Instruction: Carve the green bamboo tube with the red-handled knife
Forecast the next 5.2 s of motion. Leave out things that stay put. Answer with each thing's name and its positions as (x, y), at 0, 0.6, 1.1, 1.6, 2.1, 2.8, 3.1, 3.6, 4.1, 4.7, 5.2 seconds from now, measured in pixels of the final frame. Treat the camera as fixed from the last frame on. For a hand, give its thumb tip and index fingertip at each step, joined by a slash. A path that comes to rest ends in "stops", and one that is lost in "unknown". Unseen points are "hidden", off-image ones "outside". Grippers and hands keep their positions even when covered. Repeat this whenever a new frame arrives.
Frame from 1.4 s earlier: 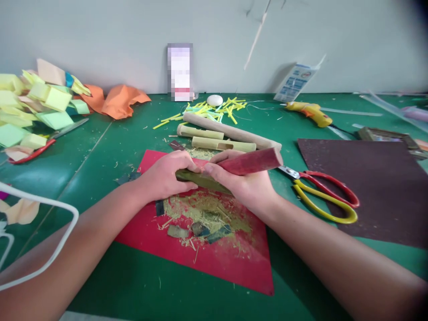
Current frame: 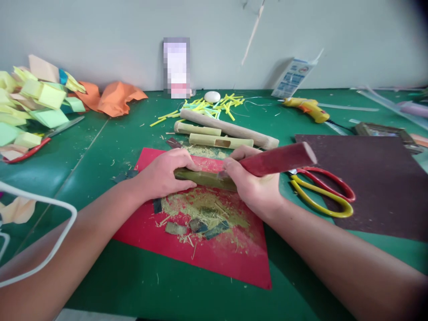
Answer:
red-handled carving knife: (269, 162) (242, 165) (242, 163) (240, 164) (244, 166) (269, 162) (245, 167) (242, 165) (245, 170) (270, 165) (242, 168)
right hand: (222, 159)/(229, 170) (202, 167)/(206, 168) (203, 166)/(208, 166) (202, 168)/(207, 166) (205, 166)/(210, 169) (224, 159)/(232, 171) (204, 168)/(210, 169) (202, 168)/(209, 168) (208, 167)/(214, 175) (226, 162)/(236, 174) (203, 169)/(208, 171)

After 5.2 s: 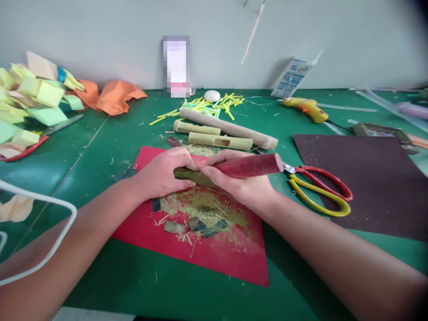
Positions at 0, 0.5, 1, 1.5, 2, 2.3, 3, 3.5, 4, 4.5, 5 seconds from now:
red-handled carving knife: (241, 167) (240, 166) (239, 164) (263, 157) (243, 164) (240, 164) (262, 163) (253, 165) (241, 164) (241, 165) (260, 157)
right hand: (202, 168)/(207, 170) (201, 169)/(206, 168) (201, 167)/(206, 167) (224, 160)/(231, 172) (203, 167)/(211, 169) (200, 167)/(207, 167) (222, 162)/(235, 172) (210, 163)/(217, 168) (200, 168)/(208, 167) (201, 169)/(207, 168) (222, 162)/(234, 171)

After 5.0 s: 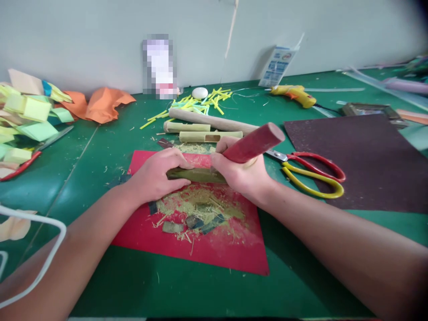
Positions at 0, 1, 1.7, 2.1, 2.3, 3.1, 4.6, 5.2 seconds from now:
red-handled carving knife: (246, 149) (231, 154) (231, 156) (236, 158) (250, 154) (246, 153) (235, 159) (233, 159)
right hand: (211, 158)/(223, 165) (194, 163)/(201, 166) (192, 165)/(197, 166) (200, 165)/(207, 168) (211, 160)/(221, 169) (205, 157)/(213, 166) (199, 169)/(204, 168) (197, 171)/(202, 169)

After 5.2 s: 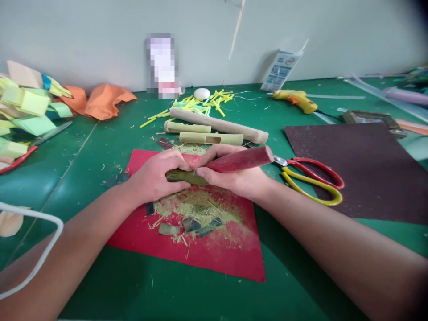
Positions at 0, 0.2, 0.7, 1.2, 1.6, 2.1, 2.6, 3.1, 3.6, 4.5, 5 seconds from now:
red-handled carving knife: (234, 162) (239, 159) (255, 155) (241, 159) (234, 161) (234, 163) (251, 153) (254, 153) (239, 162) (244, 158) (254, 153)
right hand: (196, 173)/(202, 170) (201, 169)/(210, 170) (217, 160)/(229, 169) (201, 165)/(207, 168) (196, 170)/(200, 170) (196, 172)/(199, 171) (212, 159)/(219, 167) (217, 157)/(226, 167) (200, 167)/(205, 169) (205, 163)/(214, 170) (217, 158)/(228, 167)

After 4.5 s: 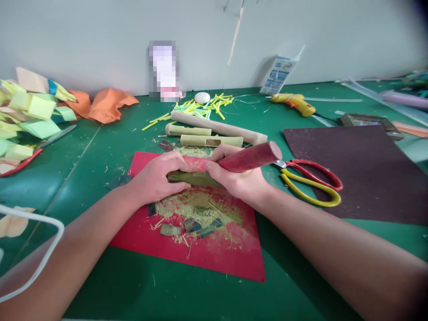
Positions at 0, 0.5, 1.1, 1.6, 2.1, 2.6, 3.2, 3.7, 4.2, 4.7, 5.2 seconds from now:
red-handled carving knife: (243, 160) (253, 156) (233, 162) (232, 161) (247, 158) (254, 156) (233, 162) (239, 164) (254, 156) (232, 163) (231, 162)
right hand: (206, 165)/(215, 172) (217, 160)/(228, 169) (196, 172)/(201, 171) (195, 171)/(200, 169) (211, 161)/(220, 169) (212, 160)/(221, 169) (194, 174)/(199, 170) (204, 166)/(213, 173) (213, 159)/(222, 169) (194, 173)/(200, 170) (195, 170)/(201, 170)

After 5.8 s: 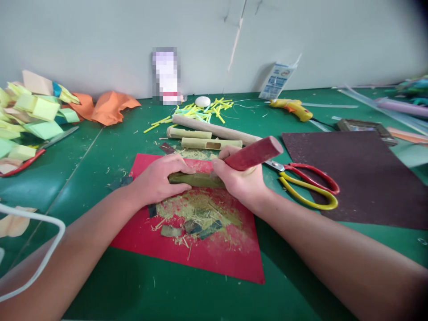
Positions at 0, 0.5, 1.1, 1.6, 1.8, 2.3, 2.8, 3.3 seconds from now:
red-handled carving knife: (246, 157) (254, 156) (251, 158) (251, 156) (251, 157) (232, 145) (237, 154) (241, 149)

